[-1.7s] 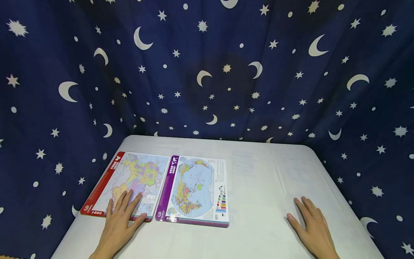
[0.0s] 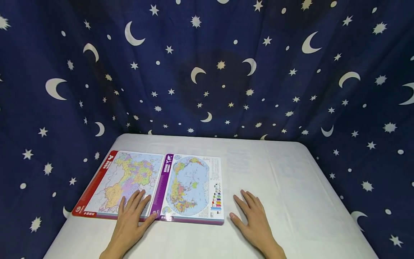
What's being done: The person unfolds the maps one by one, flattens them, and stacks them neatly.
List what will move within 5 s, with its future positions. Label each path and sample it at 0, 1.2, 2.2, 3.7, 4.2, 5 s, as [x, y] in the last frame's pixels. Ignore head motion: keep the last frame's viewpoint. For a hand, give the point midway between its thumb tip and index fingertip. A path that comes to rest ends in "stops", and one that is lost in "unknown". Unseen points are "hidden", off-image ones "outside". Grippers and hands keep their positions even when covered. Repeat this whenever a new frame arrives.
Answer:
purple-edged folding world map: [190, 187] [189, 187] [191, 186] [196, 183] [200, 182] [207, 184]
right hand: [239, 207] [226, 208] [228, 208] [238, 205] [243, 204] [259, 206]

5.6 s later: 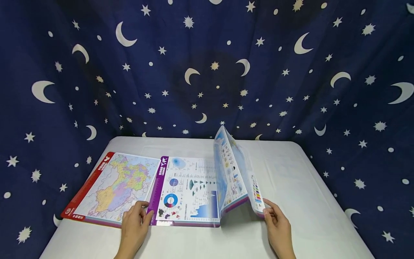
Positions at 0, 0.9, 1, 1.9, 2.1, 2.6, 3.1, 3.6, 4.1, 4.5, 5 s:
purple-edged folding world map: [213, 186] [221, 185] [222, 185] [228, 186] [229, 187] [233, 187] [237, 188] [241, 190] [242, 192] stops
right hand: [272, 206] [297, 211] [298, 211] [314, 213] [318, 214] [330, 215] [341, 218] [353, 221] [356, 222] [357, 222] [357, 225]

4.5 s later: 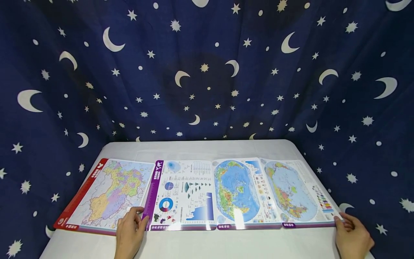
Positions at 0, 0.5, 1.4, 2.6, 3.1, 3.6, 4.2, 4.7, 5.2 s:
left hand: [151, 214] [151, 215] [151, 213] [135, 214] [121, 215] [112, 215] [86, 216] [77, 220] [80, 221]
right hand: [350, 216] [351, 219] [302, 211] [244, 214] [217, 216] [193, 222] [166, 218] [155, 220] [146, 224]

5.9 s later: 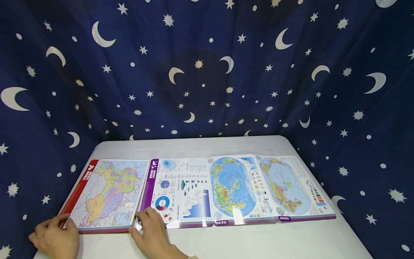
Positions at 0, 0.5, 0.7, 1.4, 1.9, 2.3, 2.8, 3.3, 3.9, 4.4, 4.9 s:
red-edged folding China map: [103, 194] [104, 195] [104, 195] [108, 194] [113, 194] [115, 193] [115, 190] [122, 188] [129, 186] [135, 184] [143, 183]
left hand: [68, 222] [66, 224] [59, 226] [68, 221] [76, 222] stops
right hand: [137, 223] [137, 223] [139, 218] [144, 223] [144, 221] [147, 219] [152, 222] [161, 220] [169, 217] [182, 214] [195, 211]

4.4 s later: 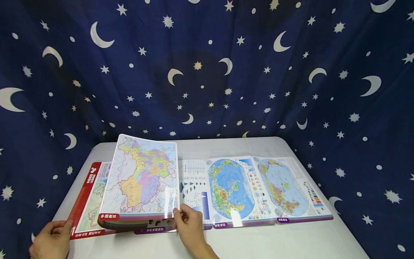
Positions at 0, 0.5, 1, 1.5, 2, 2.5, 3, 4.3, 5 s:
red-edged folding China map: [133, 186] [142, 185] [154, 183] [161, 183] [166, 183] [170, 185] [174, 188] [193, 190] [210, 190]
left hand: [71, 225] [71, 224] [71, 225] [71, 225] [71, 225] [71, 226] [72, 227] [88, 221] [111, 218]
right hand: [181, 216] [194, 213] [217, 207] [231, 204] [244, 203] [257, 202] [269, 203] [294, 205] [313, 206]

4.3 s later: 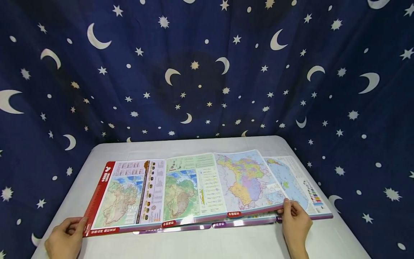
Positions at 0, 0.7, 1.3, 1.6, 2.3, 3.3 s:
red-edged folding China map: [191, 190] [208, 189] [218, 191] [224, 191] [231, 191] [233, 191]
left hand: [87, 221] [110, 218] [124, 216] [130, 217] [140, 218] [142, 219]
right hand: [293, 203] [312, 205] [326, 208] [334, 210] [344, 211] [344, 211]

